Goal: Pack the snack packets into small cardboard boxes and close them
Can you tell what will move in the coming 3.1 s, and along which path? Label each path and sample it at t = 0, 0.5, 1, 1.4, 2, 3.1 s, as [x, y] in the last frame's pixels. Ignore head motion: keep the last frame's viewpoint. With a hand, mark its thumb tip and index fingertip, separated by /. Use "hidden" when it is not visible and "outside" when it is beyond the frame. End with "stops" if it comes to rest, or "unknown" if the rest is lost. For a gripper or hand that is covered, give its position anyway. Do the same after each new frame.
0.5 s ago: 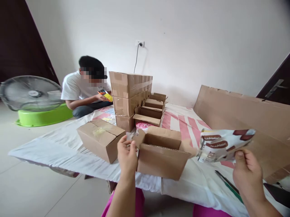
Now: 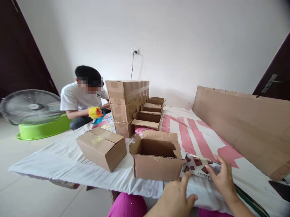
open small cardboard box: [157, 158] [143, 142] stops
white and brown snack packet: [202, 167] [199, 163] [195, 162] [190, 124] [162, 174] [140, 153]
left hand: [195, 196]/[192, 174] [151, 154]/[148, 158] [176, 174]/[175, 162] [182, 132]/[180, 123] [154, 180]/[148, 166] [140, 163]/[136, 151]
right hand: [207, 165]/[214, 156] [207, 168]/[209, 167] [205, 174]/[206, 165] [196, 130]/[197, 127] [177, 181]/[173, 170] [170, 183]/[168, 182]

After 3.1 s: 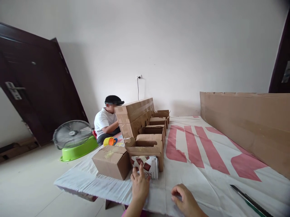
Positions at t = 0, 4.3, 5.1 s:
white and brown snack packet: [145, 166] [152, 144] [152, 144]
left hand: [145, 176]/[141, 164] [154, 152]/[152, 152] [158, 182]/[157, 173]

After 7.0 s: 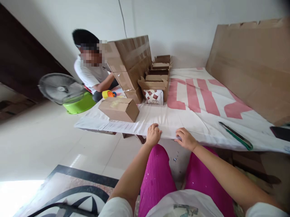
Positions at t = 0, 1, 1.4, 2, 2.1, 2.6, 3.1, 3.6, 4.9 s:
taped small cardboard box: [119, 109] [122, 109] [170, 109] [192, 110] [193, 110] [193, 111] [190, 111] stops
green utility knife: [237, 136] [237, 136] [237, 136] [237, 136] [230, 134] [211, 105] [212, 106] [230, 104] [208, 106]
left hand: [160, 131]/[160, 133] [105, 103]/[108, 107] [154, 105]/[152, 100] [175, 110]/[175, 103] [177, 112]/[176, 106] [178, 114]/[176, 108] [178, 113]/[176, 108] [175, 112]/[174, 106] [180, 112]/[177, 108]
right hand: [176, 139]/[177, 138] [158, 131]/[157, 119] [179, 116]/[182, 108] [226, 120]/[225, 121] [228, 126]/[230, 125] [209, 102]/[203, 95] [198, 103]/[187, 103] [221, 100]/[202, 100] [196, 103]/[187, 103]

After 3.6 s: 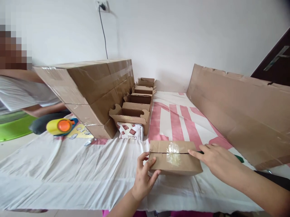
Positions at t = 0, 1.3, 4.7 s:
taped small cardboard box: [175, 157] [174, 160] [181, 165]
green utility knife: [220, 156] [197, 155] hidden
left hand: [156, 169]/[155, 159] [163, 171]/[159, 161] [153, 158]/[153, 157]
right hand: [213, 157]/[190, 152] [184, 157]/[173, 153] unknown

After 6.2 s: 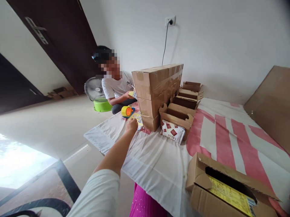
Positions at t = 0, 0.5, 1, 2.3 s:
taped small cardboard box: [232, 197] [230, 201] [229, 205] [226, 207]
left hand: [140, 122]/[138, 121] [145, 128]/[148, 127] [224, 208]/[224, 195] [186, 175]/[191, 180]

